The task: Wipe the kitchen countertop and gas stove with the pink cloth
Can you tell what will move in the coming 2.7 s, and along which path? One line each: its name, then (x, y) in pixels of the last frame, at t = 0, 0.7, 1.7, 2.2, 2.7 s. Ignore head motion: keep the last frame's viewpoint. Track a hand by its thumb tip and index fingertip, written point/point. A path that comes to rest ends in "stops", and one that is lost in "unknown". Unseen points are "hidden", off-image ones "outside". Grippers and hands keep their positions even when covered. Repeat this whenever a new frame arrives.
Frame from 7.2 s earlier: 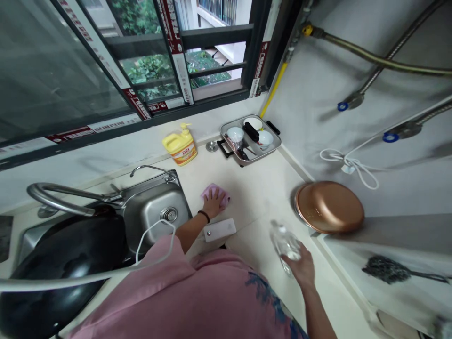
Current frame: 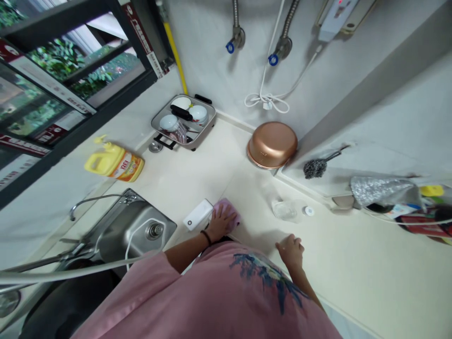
pink cloth: (226, 213) (243, 197) (229, 187) (236, 195) (227, 179)
clear plastic bottle with white cap: (290, 209) (290, 209) (290, 209) (292, 212) (277, 224)
left hand: (229, 231)/(235, 215) (249, 213)/(253, 199) (236, 202)/(238, 188) (238, 212)/(245, 198) (235, 194)/(235, 180)
right hand: (279, 243)/(292, 236) (281, 246)/(290, 235) (284, 221)/(307, 218) (285, 215)/(301, 212) (280, 236)/(287, 221)

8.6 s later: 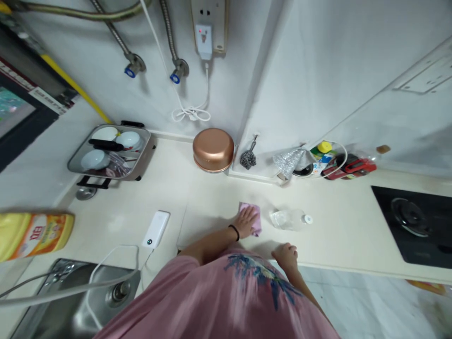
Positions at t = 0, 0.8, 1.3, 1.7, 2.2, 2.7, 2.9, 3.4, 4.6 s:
pink cloth: (250, 218) (248, 192) (234, 194) (196, 195) (236, 218) (234, 218) (239, 217) (235, 209) (198, 211)
left hand: (255, 229)/(258, 214) (253, 201)/(255, 189) (239, 204)/(242, 192) (202, 200)/(198, 190) (239, 229)/(244, 216) (199, 219)/(200, 209) (195, 222)/(196, 212) (187, 227)/(189, 218) (205, 222)/(205, 210)
right hand: (273, 252)/(281, 247) (274, 255)/(282, 247) (273, 255)/(283, 246) (274, 255)/(286, 246) (273, 252)/(283, 244) (233, 226)/(232, 212) (233, 226)/(232, 213) (228, 218)/(229, 205) (282, 255)/(285, 254)

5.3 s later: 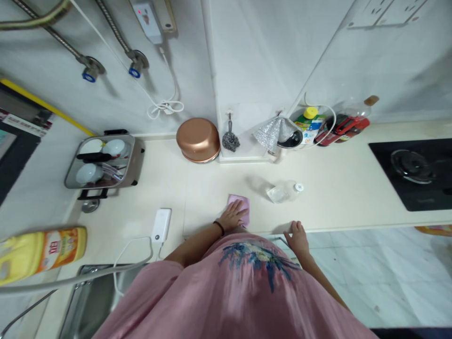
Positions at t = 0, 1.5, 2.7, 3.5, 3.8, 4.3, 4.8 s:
pink cloth: (239, 209) (205, 199) (208, 182) (232, 175) (260, 173) (245, 173) (189, 181)
left hand: (242, 223)/(247, 211) (213, 208)/(212, 197) (216, 190)/(214, 181) (239, 184)/(239, 174) (264, 184)/(268, 175) (251, 182)/(252, 172) (198, 185)/(195, 177)

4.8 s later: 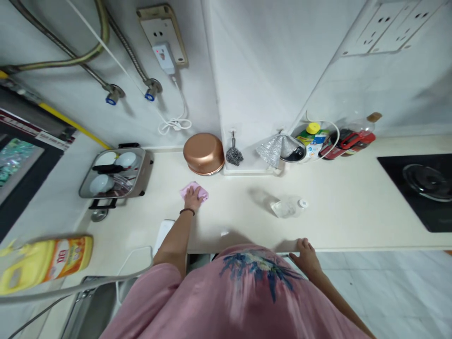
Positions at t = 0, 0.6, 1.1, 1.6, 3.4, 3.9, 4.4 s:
pink cloth: (194, 193) (199, 196) (254, 205) (214, 209) (257, 211) (269, 187) (279, 219)
clear plastic bottle with white cap: (288, 206) (288, 206) (288, 206) (289, 205) (318, 218) stops
left hand: (203, 198)/(200, 189) (207, 201)/(204, 191) (259, 216)/(262, 203) (222, 216)/(219, 205) (262, 223)/(265, 207) (273, 198)/(276, 185) (283, 233)/(289, 218)

